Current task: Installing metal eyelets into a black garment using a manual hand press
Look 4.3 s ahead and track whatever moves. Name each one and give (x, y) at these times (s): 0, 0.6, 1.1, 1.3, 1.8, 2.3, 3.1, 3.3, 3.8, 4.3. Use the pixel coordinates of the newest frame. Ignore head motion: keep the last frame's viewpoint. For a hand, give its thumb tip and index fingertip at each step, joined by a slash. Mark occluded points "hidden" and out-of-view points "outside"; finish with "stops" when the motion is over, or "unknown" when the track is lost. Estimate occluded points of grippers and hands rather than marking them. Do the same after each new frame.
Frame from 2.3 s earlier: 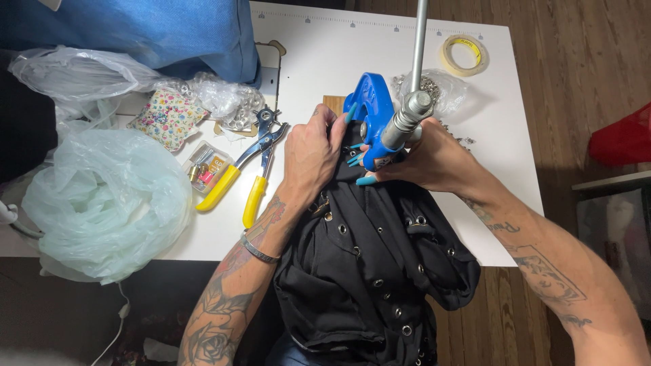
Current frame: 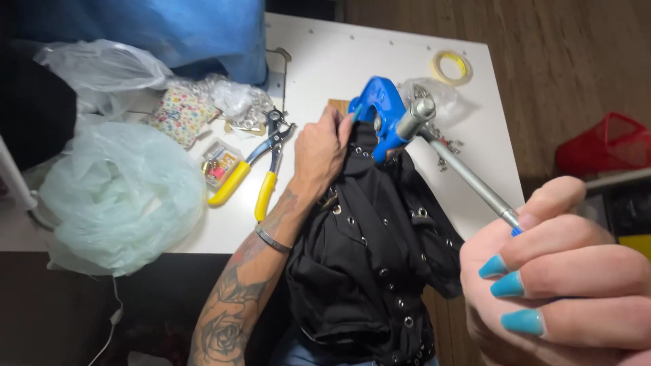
black garment with metal eyelets: (366, 249) (373, 251) (394, 250) (391, 258) (423, 325) (424, 325) (417, 325) (418, 325) (421, 326) (415, 327)
metal lever of the blue hand press: (473, 183) (428, 67) stops
small metal eyelet: hidden hidden hidden hidden hidden hidden (437, 171) (422, 171) hidden hidden
left hand: (354, 116)/(337, 129) (355, 116)/(340, 127) (343, 101)/(340, 120) (332, 127)/(330, 145) (388, 319)/(373, 331) (407, 322)/(392, 335) (398, 318)/(382, 331) (400, 319)/(385, 333) (398, 323)/(382, 336) (394, 324)/(378, 336)
right hand: (496, 324)/(495, 351) (435, 61)/(429, 57) (433, 147)/(429, 145) (420, 170)/(409, 158) (483, 196)/(500, 202) (448, 161)/(456, 158) (454, 170)/(452, 165) (452, 172)/(457, 166) (404, 173)/(422, 155) (416, 194)/(414, 189)

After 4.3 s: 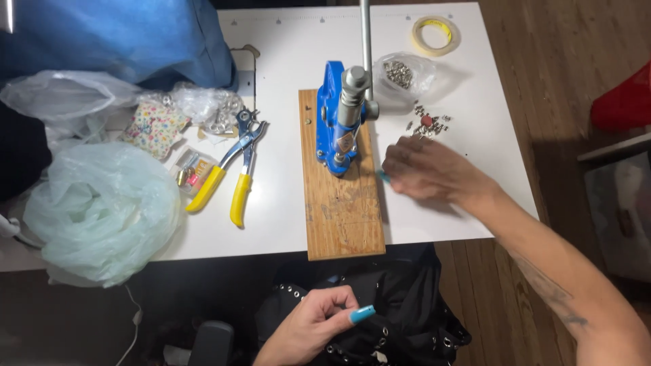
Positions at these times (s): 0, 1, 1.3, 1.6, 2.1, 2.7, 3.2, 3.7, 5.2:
black garment with metal eyelets: (387, 315) (376, 318) (375, 320) (376, 321) (360, 322) (365, 255) (353, 231) (349, 218) (348, 227)
small metal eyelet: hidden (350, 199) (335, 157) (333, 158) hidden hidden hidden hidden hidden
left hand: (364, 313)/(349, 325) (365, 311)/(345, 326) (363, 314)/(345, 330) (363, 317)/(344, 331) (332, 263)/(326, 275) (300, 192)/(296, 210) (288, 133)/(283, 147) (289, 92)/(288, 112) (309, 90)/(289, 95)
right hand: (392, 175)/(388, 170) (386, 159)/(371, 180) (351, 159)/(348, 155) (344, 159)/(339, 145) (395, 320)/(367, 299) (417, 182)/(403, 169) (376, 126)/(375, 124) (375, 77)/(379, 79) (358, 149)/(355, 135)

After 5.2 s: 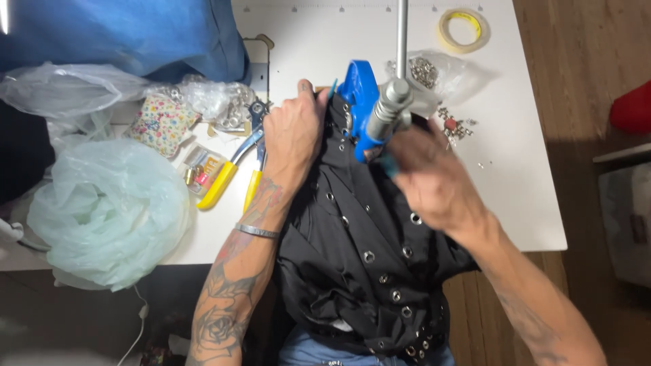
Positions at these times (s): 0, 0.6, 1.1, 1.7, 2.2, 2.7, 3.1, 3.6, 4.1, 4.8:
black garment with metal eyelets: (364, 239) (369, 232) (380, 230) (377, 228) (376, 230) (384, 228) (375, 242) (362, 237) (362, 240) (371, 234)
left hand: (330, 92)/(307, 95) (330, 89)/(308, 96) (334, 97)/(307, 94) (315, 106)/(305, 105) (315, 110)/(301, 116) (315, 112)/(312, 105) (333, 97)/(312, 108) (332, 97)/(311, 99) (331, 96)/(311, 100) (332, 94)/(310, 104)
right hand: (383, 162)/(380, 146) (379, 187)/(372, 158) (481, 172)/(480, 141) (504, 211)/(503, 190) (518, 255)/(518, 246) (522, 247)/(524, 248) (404, 173)/(401, 172) (368, 161)/(371, 161) (358, 170)/(359, 162) (445, 97)/(440, 61)

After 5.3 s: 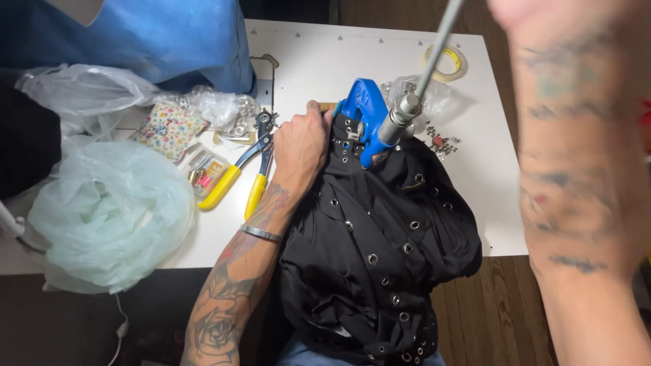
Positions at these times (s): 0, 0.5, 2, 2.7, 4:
black garment with metal eyelets: (368, 244) (365, 241) (384, 229) (390, 254) (397, 326)
metal lever of the blue hand press: (420, 110) (450, 192) (407, 75) stops
left hand: (334, 112)/(313, 118) (333, 110)/(314, 116) (345, 117)/(333, 128) (372, 160)/(351, 160) (422, 357)/(398, 355)

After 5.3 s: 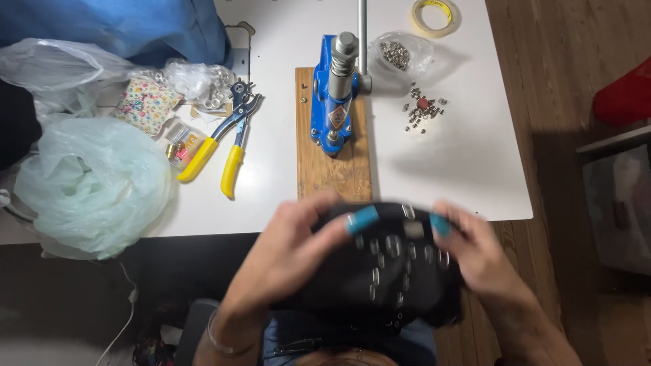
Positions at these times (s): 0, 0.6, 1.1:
black garment with metal eyelets: (381, 269) (351, 216) (345, 213)
left hand: (356, 221)/(357, 229) (312, 125)/(307, 135) (317, 75)/(305, 92)
right hand: (425, 228)/(408, 228) (373, 120)/(366, 110) (366, 62)/(367, 78)

